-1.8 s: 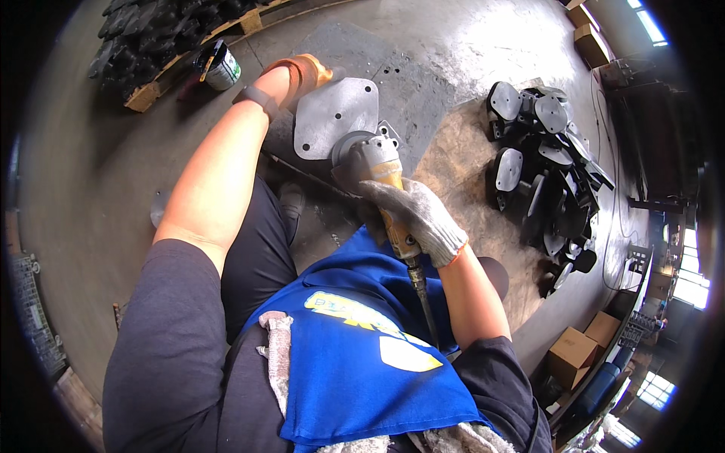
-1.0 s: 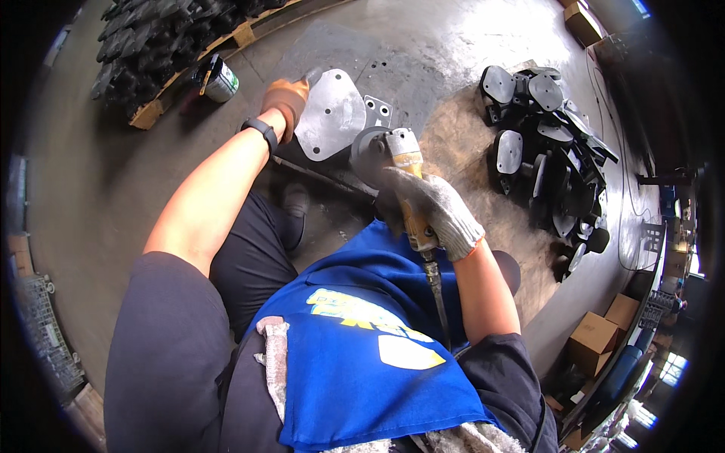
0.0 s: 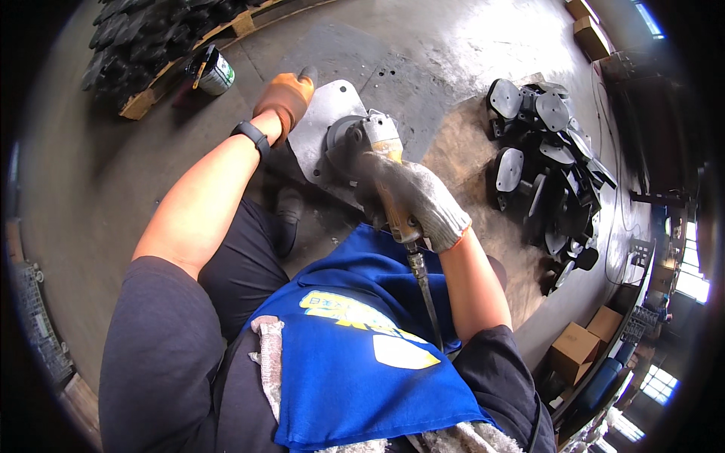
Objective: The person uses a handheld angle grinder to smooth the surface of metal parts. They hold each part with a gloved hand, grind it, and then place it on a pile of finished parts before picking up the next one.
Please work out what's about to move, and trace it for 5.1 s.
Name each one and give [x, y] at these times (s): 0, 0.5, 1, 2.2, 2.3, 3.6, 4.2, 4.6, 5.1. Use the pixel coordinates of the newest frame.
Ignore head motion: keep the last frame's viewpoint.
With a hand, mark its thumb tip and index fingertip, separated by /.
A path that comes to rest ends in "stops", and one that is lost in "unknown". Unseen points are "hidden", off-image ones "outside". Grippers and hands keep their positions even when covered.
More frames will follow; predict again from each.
yellow angle grinder: [385, 161] [389, 166] [393, 176] [385, 186] [386, 190] [390, 164] [394, 191] [388, 182] [390, 183]
right hand: [379, 162]/[376, 187] [380, 163]/[377, 182] [383, 175]/[375, 194] [370, 194]/[364, 207] [372, 195]/[365, 209] [376, 167]/[367, 186] [382, 194]/[375, 209] [377, 185]/[367, 207] [377, 179]/[367, 201]

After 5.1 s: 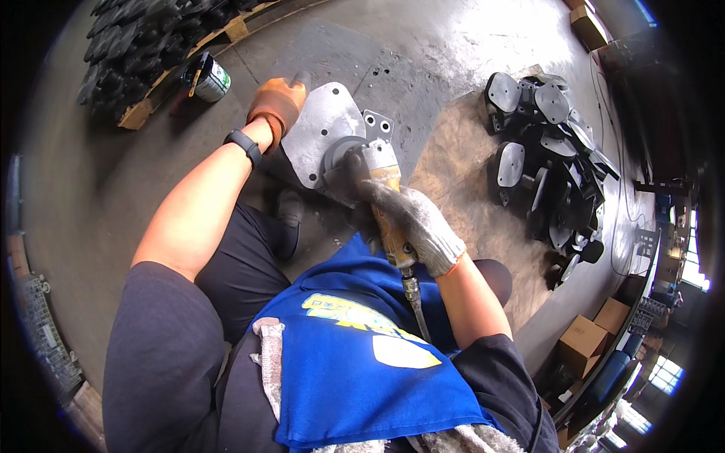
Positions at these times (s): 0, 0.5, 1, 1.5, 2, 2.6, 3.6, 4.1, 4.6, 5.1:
yellow angle grinder: [384, 183] [388, 206] [392, 211] [376, 201] [364, 198] [368, 193] [373, 186] [368, 212] [370, 193] [360, 204]
left hand: [301, 78]/[286, 91] [311, 80]/[290, 92] [309, 84]/[301, 82] [314, 85]/[304, 81] stops
right hand: [369, 180]/[362, 202] [372, 211]/[366, 223] [375, 222]/[374, 234] [360, 207]/[362, 224] [349, 214]/[353, 229] [351, 207]/[352, 219] [359, 198]/[357, 209] [356, 220]/[353, 232] [353, 206]/[350, 217] [345, 215]/[346, 225]

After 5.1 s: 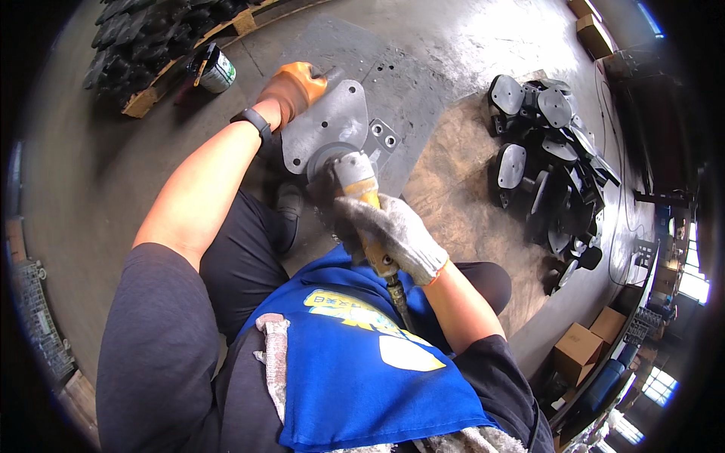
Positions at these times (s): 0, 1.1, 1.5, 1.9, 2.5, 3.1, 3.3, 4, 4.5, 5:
yellow angle grinder: [360, 195] [372, 183] [375, 178] [374, 178] [418, 228] [394, 226] [388, 220] [391, 219] [384, 218] [401, 216]
metal bracket with oval flange: [325, 126] [326, 127] [324, 127] [323, 126] [328, 122] [312, 118] stops
left hand: [323, 79]/[309, 75] [325, 78]/[310, 76] [325, 77]/[310, 76] [322, 79]/[308, 74] [323, 75]/[307, 75] [315, 74]/[296, 76] [314, 77]/[297, 74] [320, 79]/[300, 75] [305, 78]/[299, 74] [303, 78]/[301, 69]
right hand: [345, 204]/[345, 215] [356, 188]/[351, 202] [361, 182]/[355, 198] [359, 185]/[356, 197] [396, 243]/[396, 246] [374, 248]/[381, 244] [368, 243]/[377, 242] [371, 245]/[380, 240] [369, 243]/[379, 240] [379, 233]/[384, 237]

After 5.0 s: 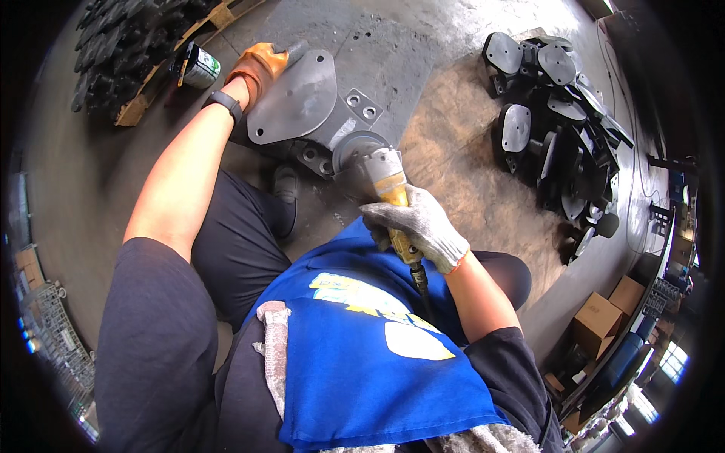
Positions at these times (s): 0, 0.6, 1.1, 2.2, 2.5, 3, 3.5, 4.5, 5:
yellow angle grinder: [390, 190] [397, 176] [410, 181] [395, 170] [402, 166] [421, 189] [471, 179] [482, 184] [502, 221]
metal bracket with oval flange: [294, 97] [296, 97] [296, 98] [295, 98] [297, 98] [293, 95] [323, 91] [213, 171] hidden
left hand: [284, 60]/[282, 51] [292, 54]/[276, 54] [282, 60]/[277, 55] [286, 54]/[276, 55] [280, 56]/[281, 49] [278, 53]/[278, 49] [308, 59]/[290, 59] [196, 156]/[212, 156] [172, 171]/[184, 170]
right hand: [366, 210]/[374, 214] [374, 191]/[376, 199] [387, 193]/[385, 200] [371, 189]/[375, 195] [383, 181]/[379, 185] [404, 204]/[394, 207] [464, 175]/[450, 172] [476, 188]/[453, 185] [500, 211]/[480, 203]

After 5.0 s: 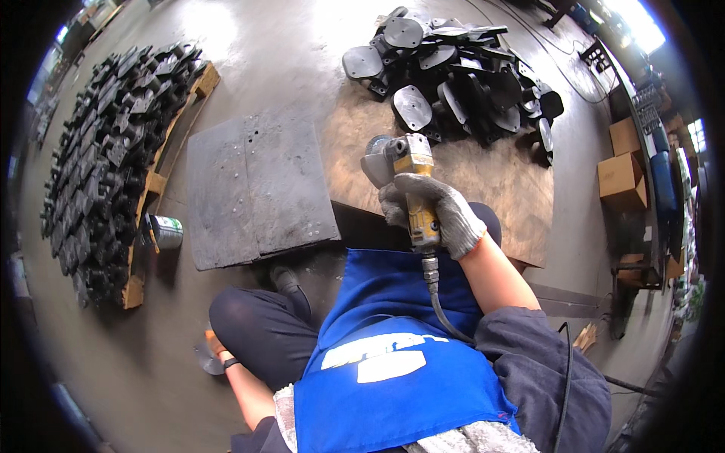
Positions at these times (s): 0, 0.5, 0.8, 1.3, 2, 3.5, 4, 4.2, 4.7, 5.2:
yellow angle grinder: [415, 181] [487, 163] [509, 162] [509, 164] [518, 160] [509, 153] [448, 158] [394, 175] [327, 201] [310, 220]
metal bracket with oval flange: [412, 109] [412, 109] [412, 109] [393, 111] [389, 174] stops
metal bracket with oval flange: [451, 103] [451, 103] [451, 103] [451, 103] [451, 103] [404, 94] [237, 183] [223, 197] stops
left hand: [192, 321]/[202, 316] [285, 83]/[288, 84] [370, 99]/[363, 109] [374, 113]/[377, 119] [349, 144]/[338, 143] [388, 92]/[370, 91] [209, 187]/[215, 185] [190, 191]/[209, 188] [195, 178]/[196, 191] [201, 173]/[195, 187]
right hand: [404, 177]/[390, 184] [486, 167]/[461, 167] [506, 169]/[483, 166] [505, 172]/[484, 168] [513, 167]/[495, 164] [504, 160]/[485, 155] [447, 170]/[425, 176] [387, 190]/[376, 197] [323, 227]/[330, 229] [308, 249]/[317, 245]

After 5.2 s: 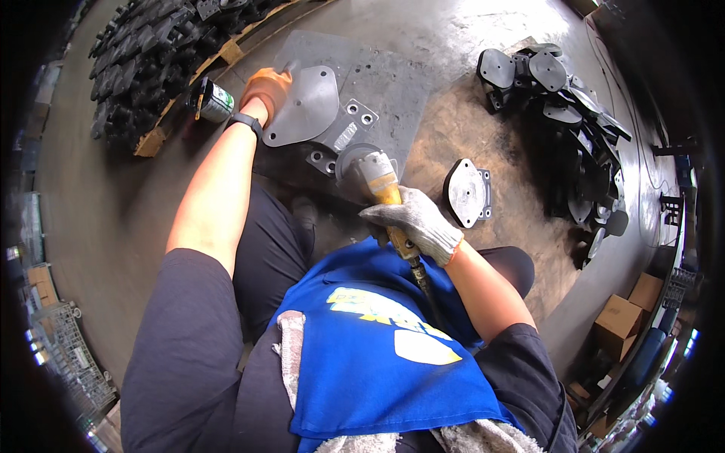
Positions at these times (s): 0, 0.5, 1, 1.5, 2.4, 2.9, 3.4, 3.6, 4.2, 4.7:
yellow angle grinder: [383, 189] [380, 184] [375, 184] [367, 182] [383, 174] [389, 168] [395, 163] [388, 173] [382, 179] [388, 183]
left hand: [291, 70]/[274, 79] [267, 94]/[282, 75] [279, 89]/[278, 70] [275, 97]/[288, 74] [298, 75]/[285, 78] [293, 82]/[287, 77] [289, 88]/[287, 79] [295, 83]/[289, 77] [293, 83]/[287, 76] [297, 74]/[287, 76]
right hand: [366, 216]/[373, 216] [361, 210]/[368, 210] [356, 210]/[365, 210] [352, 208]/[363, 207] [365, 198]/[372, 199] [368, 191]/[373, 189] [379, 185]/[384, 193] [368, 197]/[374, 196] [360, 204]/[369, 204] [368, 204]/[376, 207]

